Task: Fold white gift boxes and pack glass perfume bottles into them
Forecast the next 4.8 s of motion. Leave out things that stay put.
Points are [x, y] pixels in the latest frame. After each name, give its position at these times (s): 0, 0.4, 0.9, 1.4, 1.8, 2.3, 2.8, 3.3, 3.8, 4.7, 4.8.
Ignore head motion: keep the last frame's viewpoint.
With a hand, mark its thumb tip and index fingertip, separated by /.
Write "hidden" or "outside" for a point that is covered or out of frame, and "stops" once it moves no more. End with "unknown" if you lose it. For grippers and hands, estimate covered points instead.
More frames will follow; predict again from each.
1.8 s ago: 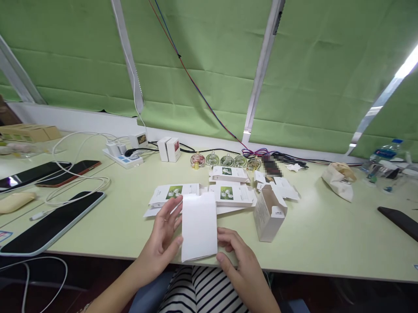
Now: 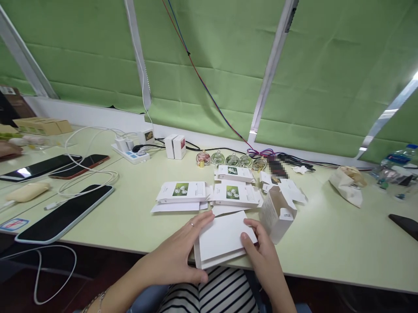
plain white cardboard box liner: [224, 239] [223, 233] [225, 233] [225, 236] [224, 242] [221, 236] [209, 248] [208, 241] [197, 234] [193, 240] [198, 237]
left hand: [205, 277]/[213, 218] [201, 251]/[205, 207] [202, 248]/[206, 206] [200, 249]/[208, 209] [206, 263]/[213, 218] [202, 260]/[209, 211] [204, 274]/[210, 211] [194, 288]/[207, 213] [180, 234]/[184, 210] unknown
right hand: [245, 230]/[245, 222] [244, 231]/[243, 224] [245, 232]/[242, 224] [241, 240]/[238, 230] [241, 242]/[236, 233] [261, 263]/[262, 219] [190, 283]/[220, 213] [197, 273]/[218, 213] [196, 277]/[212, 213] [192, 281]/[207, 216] [189, 278]/[206, 215]

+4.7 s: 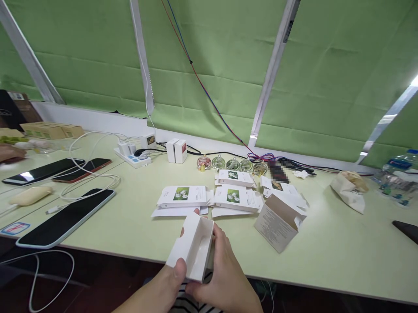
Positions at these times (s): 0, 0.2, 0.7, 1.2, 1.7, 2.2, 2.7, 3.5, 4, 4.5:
plain white cardboard box liner: [194, 246] [199, 243] [201, 241] [210, 241] [410, 258] [332, 183] [304, 194] [296, 199] [287, 205] [277, 222]
white gift box with tuck lid: [278, 223] [278, 223] [278, 223] [278, 223] [289, 216] [289, 219] [283, 233] [278, 235] [277, 232] [276, 231]
right hand: [193, 289]/[208, 221] [189, 286]/[207, 221] [187, 279]/[206, 220] [196, 285]/[214, 218] [364, 287]/[329, 222] [338, 198]/[301, 170] [304, 210]/[283, 184] [293, 222]/[272, 188] [302, 225]/[282, 180] [276, 229]/[263, 209]

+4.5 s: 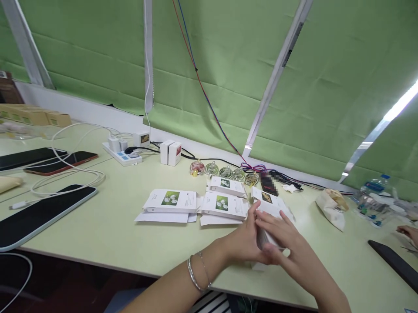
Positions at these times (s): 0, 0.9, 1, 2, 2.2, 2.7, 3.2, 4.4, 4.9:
white gift box with tuck lid: [265, 245] [287, 221] stops
round glass perfume bottle with red contents: [197, 168] [197, 168] [197, 168] [211, 207] [197, 236] [192, 236] [193, 235] hidden hidden
small gold sprayer collar: hidden hidden hidden [194, 171] [194, 171] [197, 188] [201, 210] [203, 221] hidden
left hand: [277, 268]/[256, 200] [213, 169]/[213, 159] [201, 161]/[201, 155] [209, 205]/[211, 199] [202, 190]/[200, 194] [193, 173]/[192, 171] [201, 215]/[208, 215] [197, 222]/[208, 223] [207, 220]/[209, 220]
right hand: [265, 243]/[253, 222] [255, 236]/[246, 226] [238, 219]/[229, 210] [211, 212]/[216, 196] [193, 243]/[198, 228] [187, 251]/[197, 230] [195, 244]/[199, 231] unknown

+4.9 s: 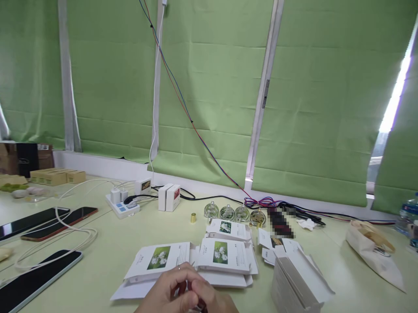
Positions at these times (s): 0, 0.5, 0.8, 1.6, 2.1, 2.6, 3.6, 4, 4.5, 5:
white gift box with tuck lid: [297, 285] [297, 285] [297, 285] [297, 285] [297, 285] [297, 285] [297, 285] [297, 285] [297, 285] [294, 299]
round glass perfume bottle with red contents: hidden hidden outside [195, 310] [194, 310] [195, 308] [194, 307] [195, 309] [253, 310] [304, 269]
gold perfume cap: [193, 217] [193, 217] [193, 217] [193, 217] [200, 224] [208, 232] [194, 290] [197, 293] [273, 305] [312, 256]
left hand: [198, 294]/[204, 291] [201, 290]/[199, 303] [202, 290]/[201, 303] [198, 244]/[203, 237] [201, 219]/[201, 214] [204, 233]/[209, 228] outside/[195, 272] outside/[191, 267] outside/[203, 275] outside/[270, 245]

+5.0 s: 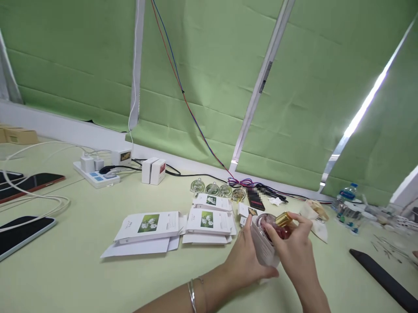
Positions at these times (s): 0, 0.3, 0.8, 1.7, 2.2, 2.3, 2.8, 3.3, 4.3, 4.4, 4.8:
white gift box with tuck lid: [266, 247] [263, 256] [250, 255] [240, 254] stops
round glass perfume bottle with red contents: [274, 229] [265, 243] hidden hidden hidden hidden hidden hidden hidden hidden hidden
gold perfume cap: [283, 219] [272, 239] [253, 244] [243, 244] hidden hidden hidden hidden hidden hidden hidden
left hand: [278, 277]/[248, 214] [263, 267]/[253, 224] [250, 268]/[244, 222] [235, 243]/[230, 241] [237, 241]/[236, 242] [239, 247]/[241, 244] [238, 250]/[234, 241] [233, 238]/[235, 242] [234, 239]/[228, 227] [235, 241]/[228, 230] [233, 229]/[228, 219]
right hand: [266, 223]/[285, 217] [266, 242]/[271, 238] [275, 245]/[272, 238] [254, 263]/[250, 252] [258, 254]/[249, 243] [259, 255]/[246, 245] [256, 253]/[247, 263] [253, 251]/[262, 258] [255, 254]/[253, 251] stops

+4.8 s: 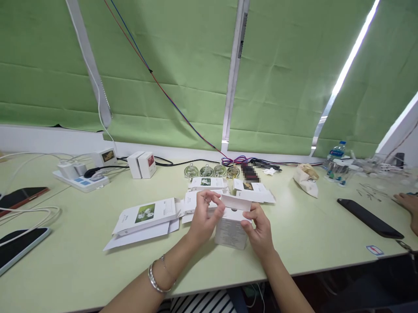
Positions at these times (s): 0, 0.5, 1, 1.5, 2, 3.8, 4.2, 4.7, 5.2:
white gift box with tuck lid: [232, 224] [233, 229] [233, 230] [234, 229] [225, 227] [156, 167] stops
flat white carton with green flower picture: [146, 215] [146, 215] [146, 215] [146, 215] [146, 215] [146, 215] [146, 215] [142, 203] [148, 208]
left hand: [223, 205]/[217, 197] [226, 211]/[224, 212] [225, 216]/[225, 219] [229, 217]/[233, 219] [235, 219]/[225, 202] [155, 168]/[163, 155] [163, 199]/[165, 186] [128, 210]/[131, 182] [141, 226]/[140, 195]
right hand: [244, 220]/[245, 221] [249, 222]/[250, 213] [251, 223]/[241, 218] [248, 228]/[241, 222] [273, 220]/[262, 212] unknown

